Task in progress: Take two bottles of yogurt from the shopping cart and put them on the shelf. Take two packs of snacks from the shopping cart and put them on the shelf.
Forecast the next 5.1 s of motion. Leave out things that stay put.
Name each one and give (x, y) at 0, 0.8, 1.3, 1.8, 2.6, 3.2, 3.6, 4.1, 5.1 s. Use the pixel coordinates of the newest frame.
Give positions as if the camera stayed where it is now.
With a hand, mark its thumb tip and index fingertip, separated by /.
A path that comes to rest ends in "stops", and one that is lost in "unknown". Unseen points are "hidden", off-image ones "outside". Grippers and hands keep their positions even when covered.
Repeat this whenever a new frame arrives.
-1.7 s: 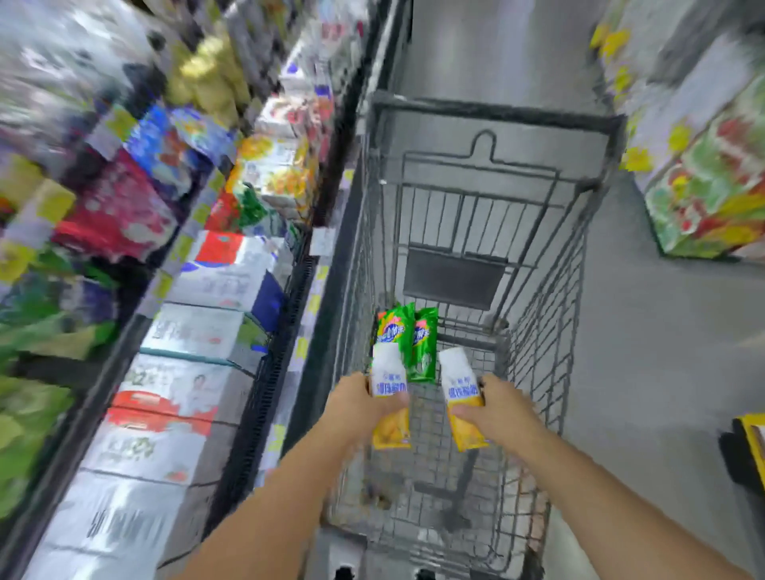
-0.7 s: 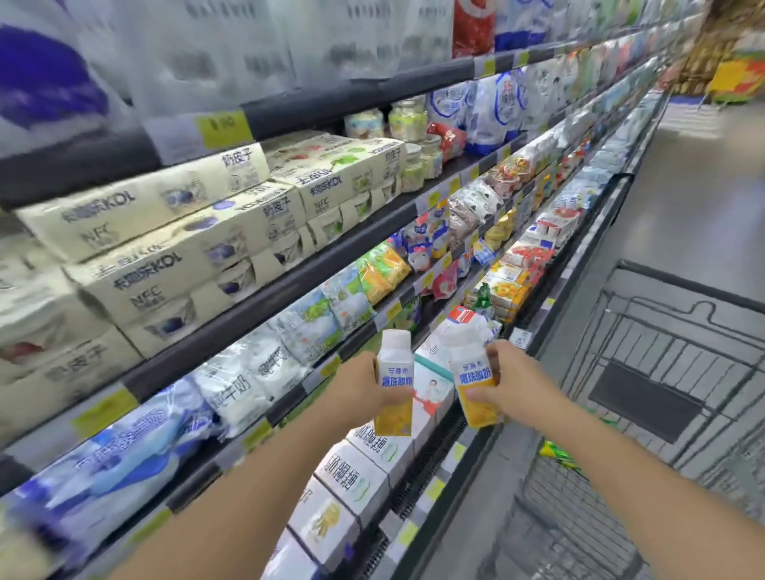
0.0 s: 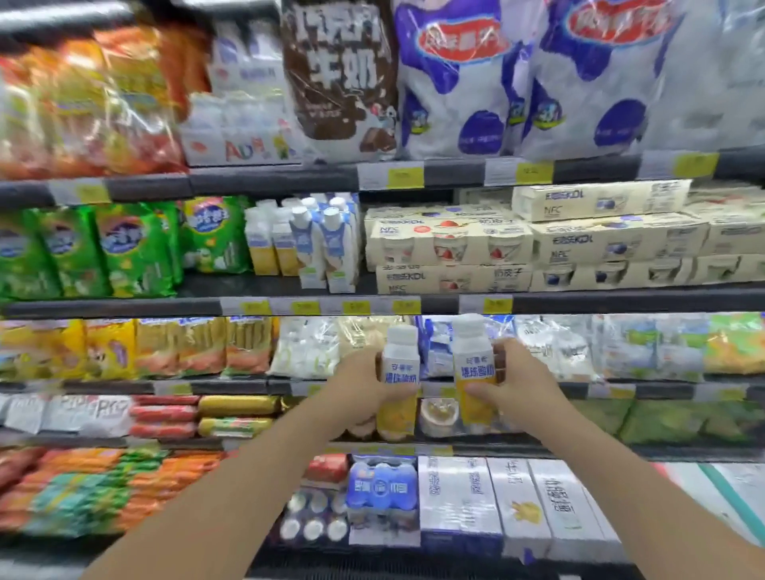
white and yellow yogurt bottle: (399, 381) (281, 271) (296, 266) (296, 265) (298, 263) (295, 268) (295, 268) hidden hidden
white and yellow yogurt bottle: (475, 371) (254, 254) (269, 255) (264, 255) (275, 257) (265, 257) hidden hidden hidden
left hand: (417, 389)/(401, 369) (240, 266)/(230, 257) (259, 263)/(245, 246) (253, 266)/(246, 253) (253, 265)/(244, 257) (302, 340)/(314, 320) (496, 424)/(487, 397) outside outside
right hand: (465, 389)/(481, 356) (251, 269)/(264, 246) (268, 267)/(284, 244) (264, 269)/(280, 259) (284, 280)/(287, 272) (329, 323)/(347, 332) (550, 475)/(593, 468) outside outside

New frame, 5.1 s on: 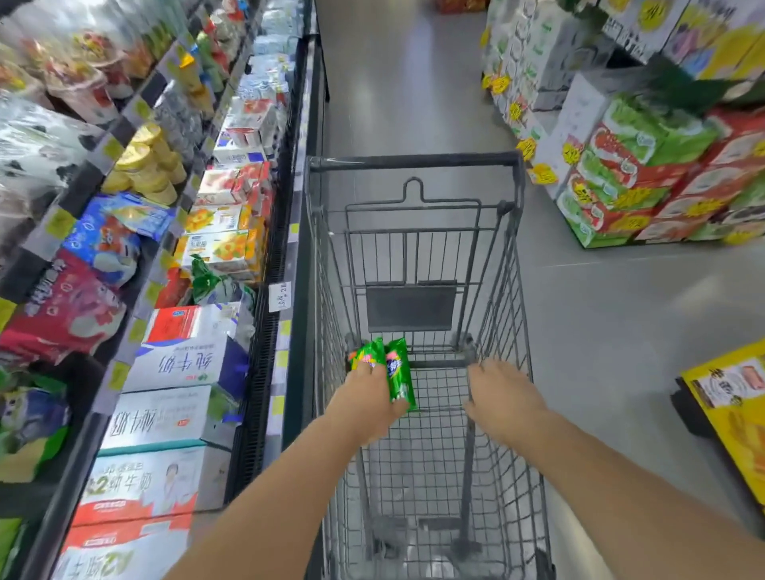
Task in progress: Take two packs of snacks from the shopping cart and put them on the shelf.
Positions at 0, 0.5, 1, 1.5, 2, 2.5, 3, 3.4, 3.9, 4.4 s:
green sausage snack pack: (371, 366) (371, 366) (370, 376) (399, 387) (399, 394) (375, 396) (367, 386) (247, 386) outside hidden
green sausage snack pack: (399, 374) (399, 374) (398, 373) (427, 382) (431, 385) (438, 390) (469, 360) (483, 345) outside hidden
left hand: (406, 396)/(378, 369) (391, 379)/(376, 386) (370, 378)/(362, 383) (410, 384)/(382, 396) (410, 389)/(395, 397) (388, 395)/(370, 398) (387, 391)/(368, 387) (274, 401)/(241, 403) unknown
right hand: (470, 393)/(473, 375) (426, 387)/(437, 388) (392, 387)/(404, 381) (419, 399)/(426, 396) (427, 402)/(430, 393) (428, 401)/(441, 394) (463, 387)/(472, 364) (484, 380)/(501, 351) outside unknown

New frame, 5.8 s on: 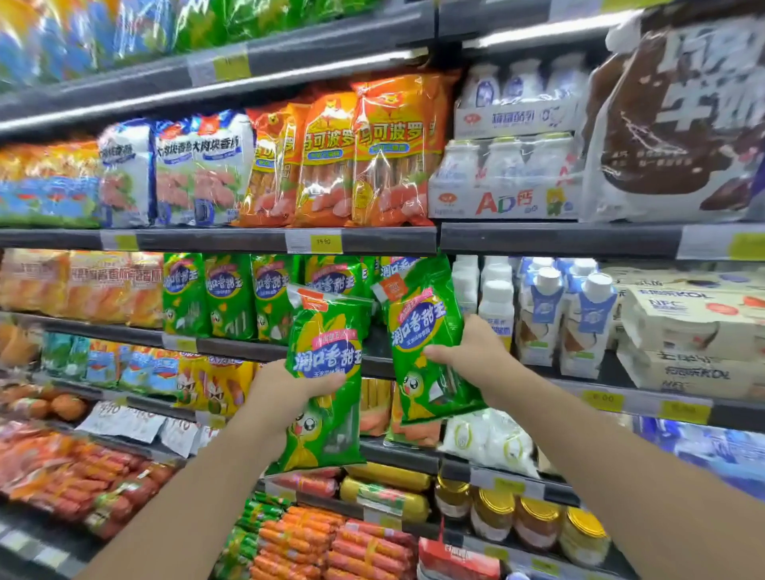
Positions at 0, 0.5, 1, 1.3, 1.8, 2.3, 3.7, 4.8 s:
green sausage snack pack: (324, 378) (309, 344) (322, 339) (357, 329) (400, 308) stops
green sausage snack pack: (427, 338) (400, 303) (397, 298) (404, 288) hidden hidden hidden hidden
left hand: (348, 375)/(340, 367) (326, 344)/(323, 337) (336, 342)/(333, 336) (368, 330)/(366, 324) (395, 296)/(374, 283) (377, 347)/(363, 325) (474, 339)/(448, 316) (471, 339)/(446, 321)
right hand: (419, 351)/(444, 340) (399, 302)/(428, 289) (411, 311)/(442, 269) (390, 329)/(404, 323) (411, 323)/(427, 305) (404, 342)/(424, 332) (481, 357)/(522, 365) (483, 352)/(513, 360)

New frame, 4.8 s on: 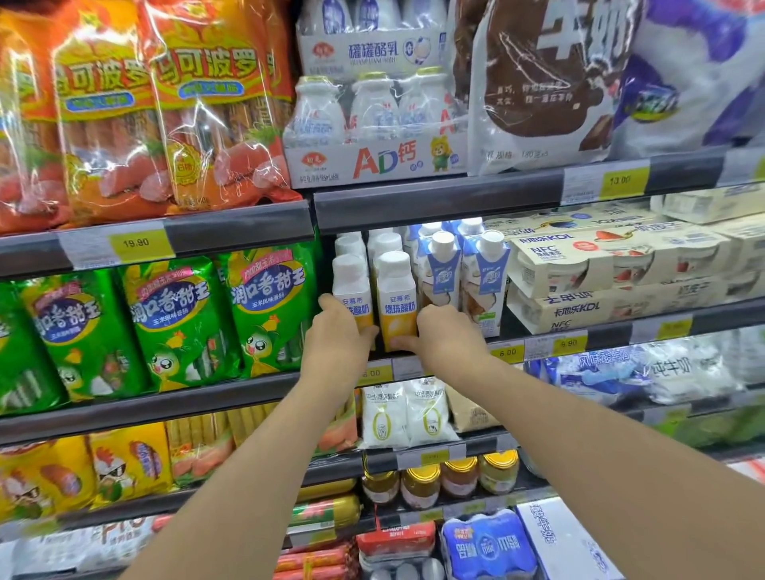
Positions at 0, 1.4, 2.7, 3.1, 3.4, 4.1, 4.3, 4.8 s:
left hand: (373, 326)/(340, 312) (463, 338)/(426, 308) (461, 270)/(423, 260) (463, 276)/(429, 282) (471, 277)/(437, 289) (467, 294)/(433, 296) stops
right hand: (389, 338)/(422, 339) (475, 327)/(504, 346) (477, 323)/(498, 338) (475, 323)/(499, 338) (475, 322)/(497, 336) (469, 314)/(495, 321) stops

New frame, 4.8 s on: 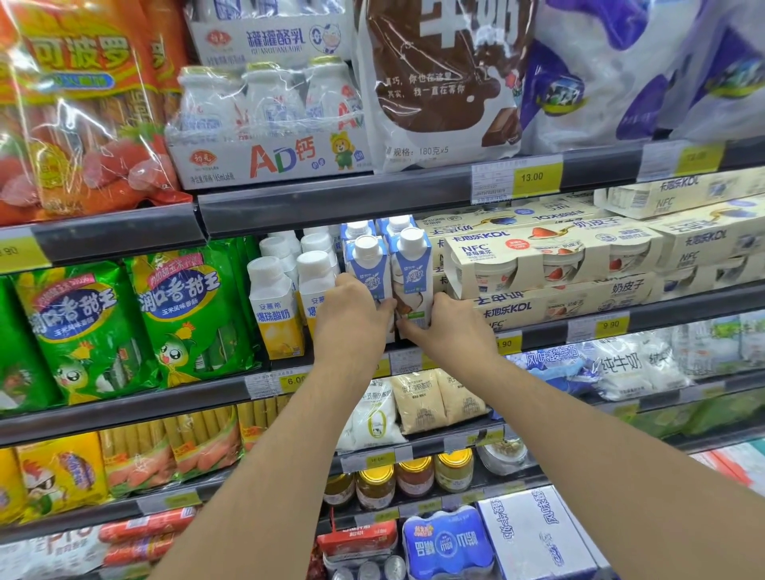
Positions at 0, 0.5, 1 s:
left hand: (388, 295)/(356, 294) (317, 312)/(280, 298) (301, 321)/(267, 336)
right hand: (398, 316)/(432, 319) (409, 328)/(431, 325) (323, 331)/(356, 341)

